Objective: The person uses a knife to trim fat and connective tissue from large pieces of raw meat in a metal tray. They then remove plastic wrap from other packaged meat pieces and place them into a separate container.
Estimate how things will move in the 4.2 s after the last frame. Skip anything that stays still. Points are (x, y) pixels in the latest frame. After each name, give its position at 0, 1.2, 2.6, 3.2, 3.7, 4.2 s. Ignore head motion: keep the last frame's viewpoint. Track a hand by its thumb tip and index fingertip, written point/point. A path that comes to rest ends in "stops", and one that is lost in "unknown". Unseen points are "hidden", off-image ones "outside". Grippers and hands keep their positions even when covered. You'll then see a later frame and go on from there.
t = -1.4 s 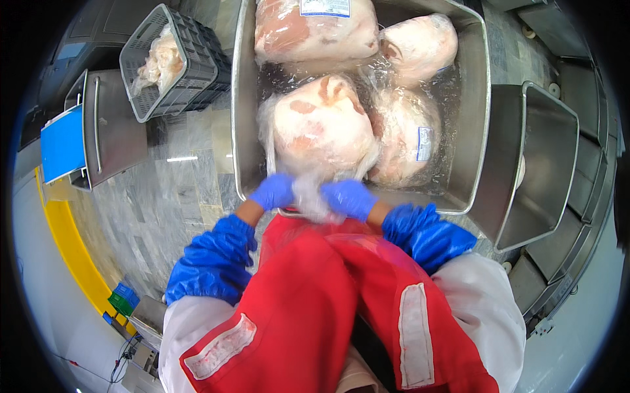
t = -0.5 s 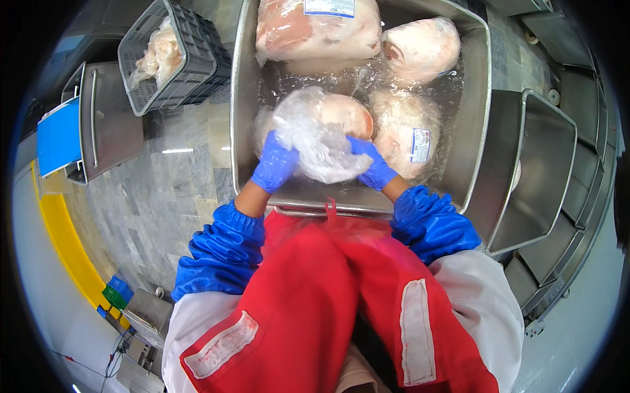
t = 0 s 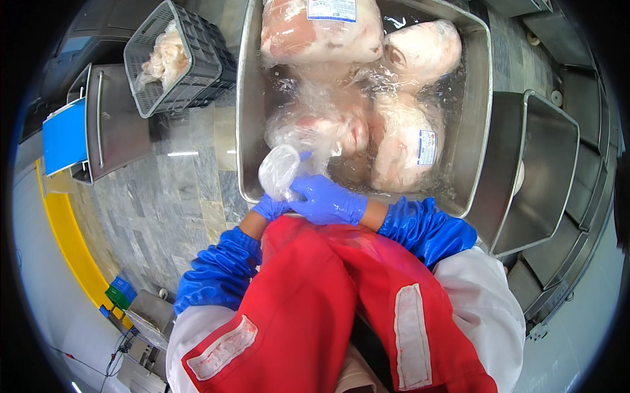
round raw pork leg: (330, 128) (342, 144) (330, 136) (329, 129) (335, 144) (327, 124)
clear plastic wrap: (283, 167) (301, 135) (310, 177) (308, 173) (278, 169) (300, 186)
left hand: (306, 188)/(304, 161) (299, 155)/(295, 147) (309, 164)/(319, 166) (298, 168)/(309, 160) (290, 177)/(293, 168) (295, 202)/(299, 184)
right hand: (292, 200)/(297, 193) (308, 225)/(322, 214) (297, 226)/(298, 224) (323, 179)/(322, 163) (300, 203)/(299, 194) (345, 194)/(339, 172)

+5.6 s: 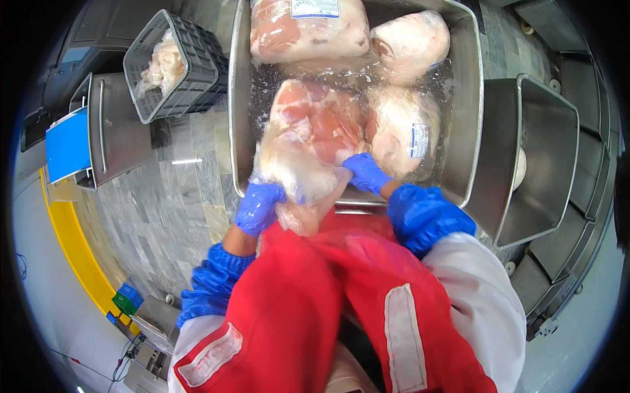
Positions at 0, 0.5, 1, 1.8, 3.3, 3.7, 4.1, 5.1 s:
round raw pork leg: (317, 122) (347, 120) (328, 128) (316, 132) (305, 142) (308, 141) (330, 142) (522, 138)
clear plastic wrap: (300, 182) (277, 100) (214, 98) (163, 59) hidden hidden hidden hidden
left hand: (283, 188)/(285, 160) (294, 171)/(299, 149) (177, 124)/(149, 109) (281, 101)/(277, 103) (280, 88)/(279, 89) (282, 88)/(288, 92) (295, 81)/(306, 86) (325, 139)/(324, 140)
right hand: (336, 180)/(336, 164) (303, 114)/(292, 107) (153, 125)/(169, 108) (357, 149)/(350, 158) (327, 159)/(332, 154) (345, 134)/(342, 129) (403, 154)/(383, 149) (430, 148)/(424, 149)

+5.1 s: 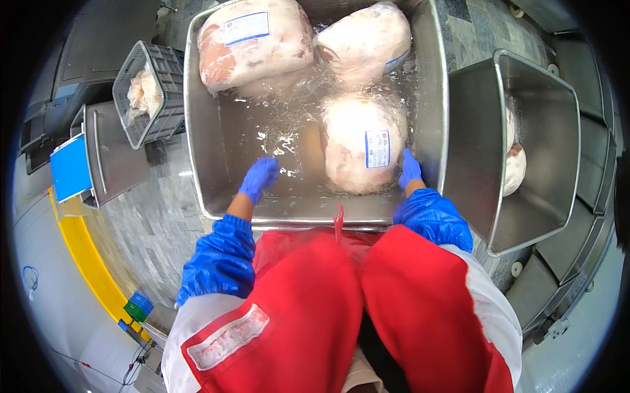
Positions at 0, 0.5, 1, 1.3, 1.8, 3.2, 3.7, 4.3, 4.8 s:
large oblong raw pork leg: (256, 44) (256, 44) (257, 46) (257, 48) (262, 117) (268, 160) (264, 173) (257, 149) (267, 156)
clear plastic wrap with label: (248, 32) (248, 32) (251, 38) (253, 42) (252, 113) (316, 158) (290, 186) (246, 169) (264, 163)
left hand: (275, 161)/(278, 161) (237, 114)/(236, 107) (213, 27)/(205, 28) (210, 36)/(201, 33) (226, 130)/(213, 123) (326, 176)/(327, 175) (307, 215)/(316, 219) (253, 194)/(255, 165) (271, 195)/(271, 192)
right hand: (403, 151)/(399, 153) (398, 130)/(394, 129) (281, 4)/(278, 10) (298, 5)/(289, 11) (283, 78)/(291, 76) (325, 187)/(321, 182) (307, 168)/(294, 154) (263, 184)/(267, 183) (275, 147)/(268, 134)

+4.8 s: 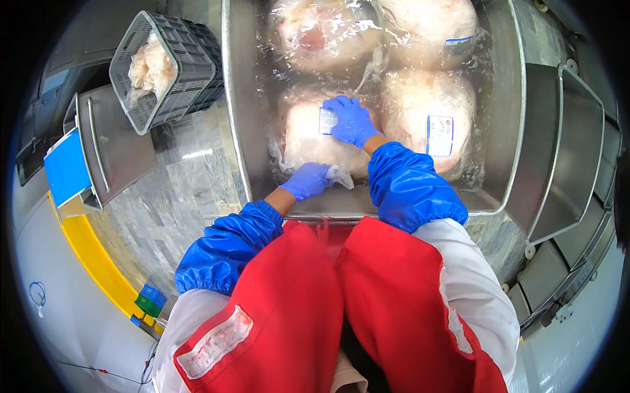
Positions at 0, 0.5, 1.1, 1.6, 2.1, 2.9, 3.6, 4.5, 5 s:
large oblong raw pork leg: (323, 133) (325, 134) (327, 133) (331, 132) (337, 107) (330, 121) (348, 128) (330, 120) (348, 121)
clear plastic wrap with label: (327, 142) (326, 139) (326, 163) (326, 157) (319, 135) (295, 179) (338, 164) (334, 201) (311, 137)
left hand: (332, 180)/(331, 176) (322, 167)/(322, 159) (322, 163)/(330, 161) (325, 165)/(340, 150) (336, 150)/(338, 135) (258, 185)/(261, 165) (333, 159)/(330, 144) (372, 239)/(373, 230) (309, 171)/(314, 144)
right hand: (338, 123)/(330, 107) (338, 129)/(335, 120) (360, 159)/(356, 152) (335, 172)/(338, 168) (333, 116)/(341, 107) (333, 176)/(348, 166) (396, 176)/(395, 141) (360, 169)/(352, 159) (349, 138)/(346, 137)

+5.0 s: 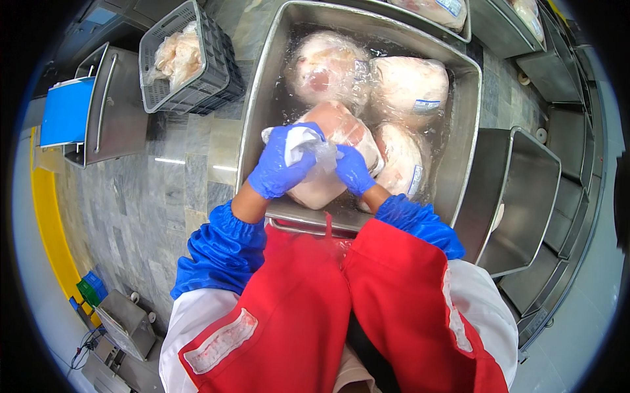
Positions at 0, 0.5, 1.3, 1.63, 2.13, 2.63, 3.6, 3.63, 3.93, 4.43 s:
large oblong raw pork leg: (333, 149) (320, 150) (318, 143) (332, 146) (302, 154) (313, 155) (328, 161) (328, 160) (321, 149) (310, 158)
clear plastic wrap with label: (309, 149) (298, 184) (312, 192) (299, 178) (304, 200) (277, 203) (281, 178) (280, 179) (274, 180) (257, 182)
left hand: (314, 159)/(321, 145) (298, 177)/(305, 153) (300, 191)/(306, 186) (276, 173)/(292, 141) (291, 207)/(292, 193) (262, 218)/(261, 206) (249, 203)/(250, 188) (255, 208)/(256, 193) (234, 216)/(231, 201) (238, 217)/(239, 206)
right hand: (330, 161)/(327, 161) (311, 189)/(308, 185) (348, 180)/(339, 164) (313, 215)/(310, 211) (306, 198)/(299, 182) (324, 202)/(326, 195) (363, 230)/(368, 226) (361, 231)/(365, 225) (358, 165)/(364, 155) (338, 156)/(339, 157)

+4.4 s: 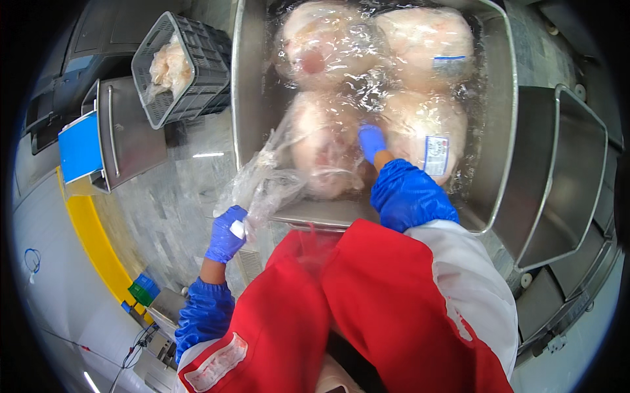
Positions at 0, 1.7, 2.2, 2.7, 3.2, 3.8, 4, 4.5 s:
large oblong raw pork leg: (326, 142) (318, 129) (269, 151) (330, 157) (351, 144) (332, 193) (334, 161) (342, 118)
clear plastic wrap with label: (262, 185) (285, 236) (240, 214) (243, 164) (215, 159) (276, 179) (293, 195) (314, 207)
left hand: (247, 225)/(246, 214) (266, 287)/(266, 268) (237, 219)/(229, 202) (201, 169)/(205, 161) (122, 191)/(127, 164) (284, 176)/(291, 159) (276, 230)/(279, 214) (314, 250)/(313, 213)
right hand: (358, 134)/(361, 135) (333, 165)/(330, 147) (244, 196)/(240, 190) (339, 197)/(337, 157) (316, 166)/(317, 155) (235, 180)/(229, 154) (346, 165)/(337, 141) (313, 175)/(308, 161)

